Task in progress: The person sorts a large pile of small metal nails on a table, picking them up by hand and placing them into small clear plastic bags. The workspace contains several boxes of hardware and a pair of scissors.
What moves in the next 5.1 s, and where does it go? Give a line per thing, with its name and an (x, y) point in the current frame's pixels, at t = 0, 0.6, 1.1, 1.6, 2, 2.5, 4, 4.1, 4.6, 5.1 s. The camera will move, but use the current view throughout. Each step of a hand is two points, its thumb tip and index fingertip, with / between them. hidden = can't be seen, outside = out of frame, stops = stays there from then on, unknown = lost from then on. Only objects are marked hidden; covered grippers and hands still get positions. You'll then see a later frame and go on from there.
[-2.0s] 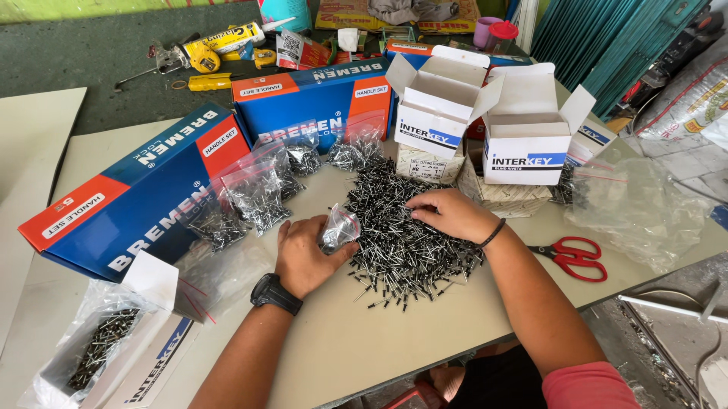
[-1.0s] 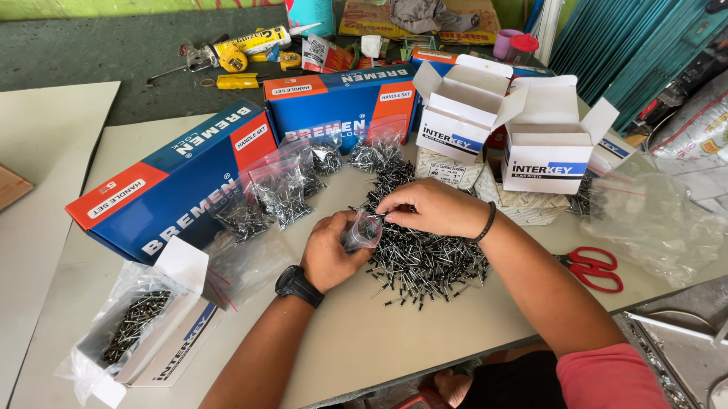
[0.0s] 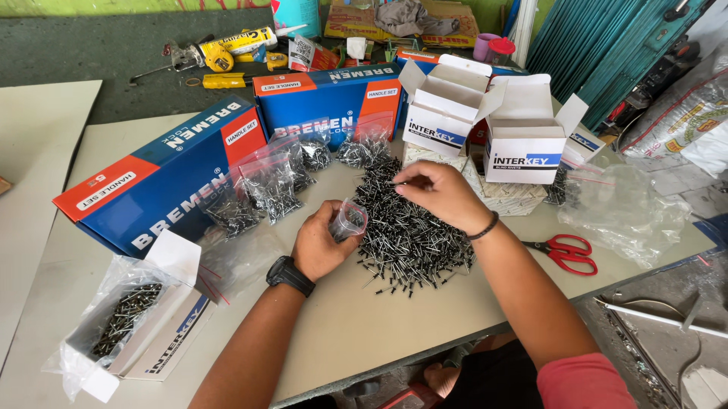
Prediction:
left hand: (363, 236)/(346, 209) (363, 237)/(346, 209) (363, 239)/(346, 211) (367, 242)/(351, 212) (370, 244)/(352, 210) (371, 243)/(352, 210) (375, 247)/(353, 214) (376, 248)/(354, 214) (370, 248)/(349, 216) (372, 248)/(356, 220)
right hand: (400, 188)/(394, 179) (403, 215)/(400, 212) (415, 184)/(412, 179) (418, 183)/(416, 178) (415, 183)/(412, 175) (412, 189)/(410, 183) (404, 190)/(404, 176) (400, 197)/(399, 184) (421, 215)/(413, 196) (424, 210)/(424, 209)

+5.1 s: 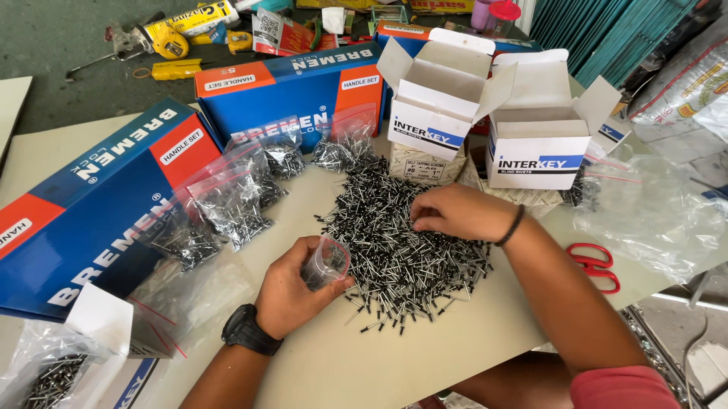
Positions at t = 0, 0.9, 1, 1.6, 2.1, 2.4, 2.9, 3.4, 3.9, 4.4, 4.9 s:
small clear zip bag of rivets: (325, 264) (322, 261) (322, 262) (325, 261) (324, 263) (321, 263) (323, 263) (325, 263) (298, 256) (307, 254) (311, 256)
left hand: (350, 282)/(331, 246) (345, 278)/(326, 246) (344, 278)/(326, 245) (348, 278)/(327, 243) (350, 281)/(324, 242) (347, 278)/(324, 245) (349, 278)/(324, 247) (350, 280)/(325, 245) (330, 259)/(306, 233) (334, 261)/(315, 239) (335, 267)/(318, 244)
right hand: (413, 229)/(413, 224) (425, 242)/(421, 238) (427, 230)/(418, 228) (447, 182)/(441, 172) (397, 215)/(387, 204) (405, 236)/(406, 236) (405, 229)/(401, 227) (407, 218)/(399, 210) (403, 222)/(397, 200) (413, 234)/(401, 225) (399, 219)/(379, 191)

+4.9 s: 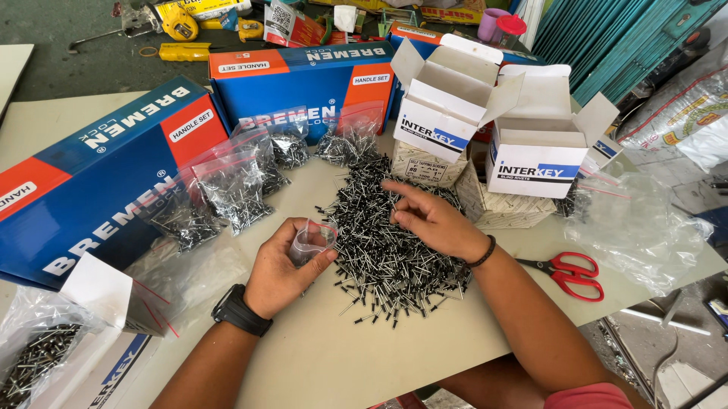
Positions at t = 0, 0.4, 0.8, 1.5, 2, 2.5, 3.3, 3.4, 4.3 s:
small clear zip bag of rivets: (312, 244) (321, 246) (325, 251) stops
black-headed metal rivet: hidden (397, 201) (411, 186) hidden hidden hidden hidden hidden hidden
black-headed metal rivet: hidden hidden hidden hidden hidden hidden (383, 191) (359, 214) hidden
left hand: (335, 257)/(319, 234) (342, 263)/(326, 235) stops
right hand: (400, 215)/(383, 186) (396, 210)/(386, 187) (410, 188)/(411, 167) (404, 198)/(389, 186) (404, 217)/(394, 217) (399, 212)/(391, 202) (398, 189)/(387, 180) (375, 213)/(359, 202) (395, 211)/(389, 207)

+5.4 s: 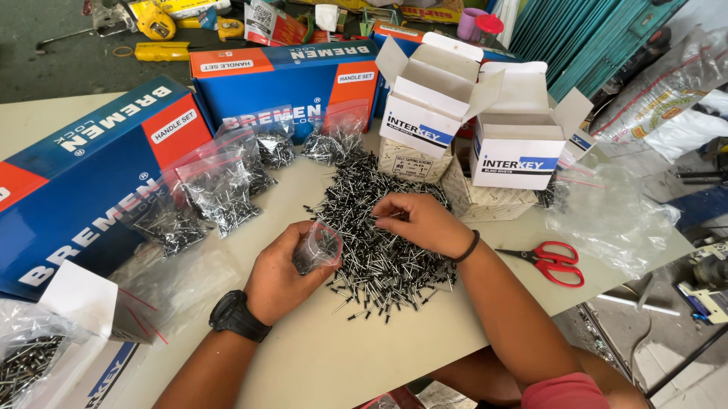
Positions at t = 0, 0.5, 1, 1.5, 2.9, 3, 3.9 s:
right hand: (376, 222)/(372, 215) (377, 237)/(377, 235) (395, 186)/(392, 183) (378, 203)/(364, 195) (378, 202)/(370, 200) (377, 202)/(369, 199) (376, 201)/(370, 193)

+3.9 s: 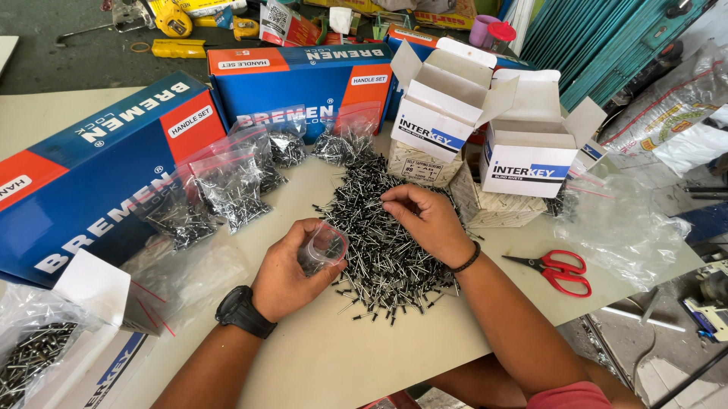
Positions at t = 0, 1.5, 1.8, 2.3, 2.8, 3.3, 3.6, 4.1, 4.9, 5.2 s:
right hand: (386, 203)/(381, 195) (404, 219)/(397, 214) (398, 203)/(387, 188) (380, 223)/(375, 221) (379, 222)/(372, 221) (374, 231)/(368, 223) (376, 225)/(371, 219) (386, 204)/(380, 195) (388, 203)/(386, 181) (385, 204)/(381, 185)

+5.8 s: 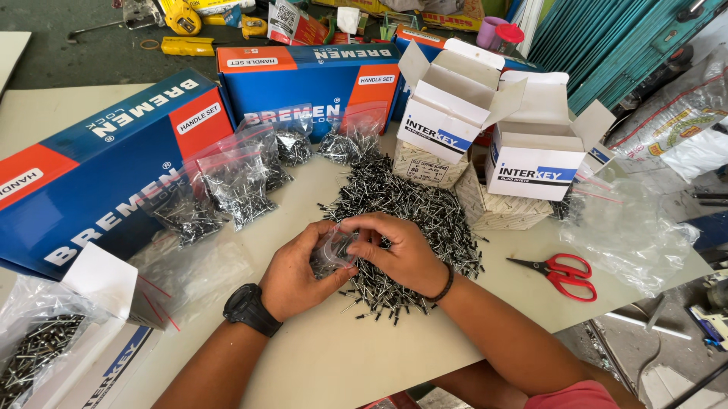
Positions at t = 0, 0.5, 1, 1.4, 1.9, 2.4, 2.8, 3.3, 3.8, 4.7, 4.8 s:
right hand: (349, 246)/(342, 222) (370, 241)/(367, 235) (387, 208)/(380, 200) (364, 233)/(348, 217) (390, 228)/(389, 227) (401, 198)/(389, 189) (389, 208)/(376, 197) (396, 229)/(396, 225) (400, 202)/(396, 193) (413, 214)/(410, 211) (410, 214)/(408, 210)

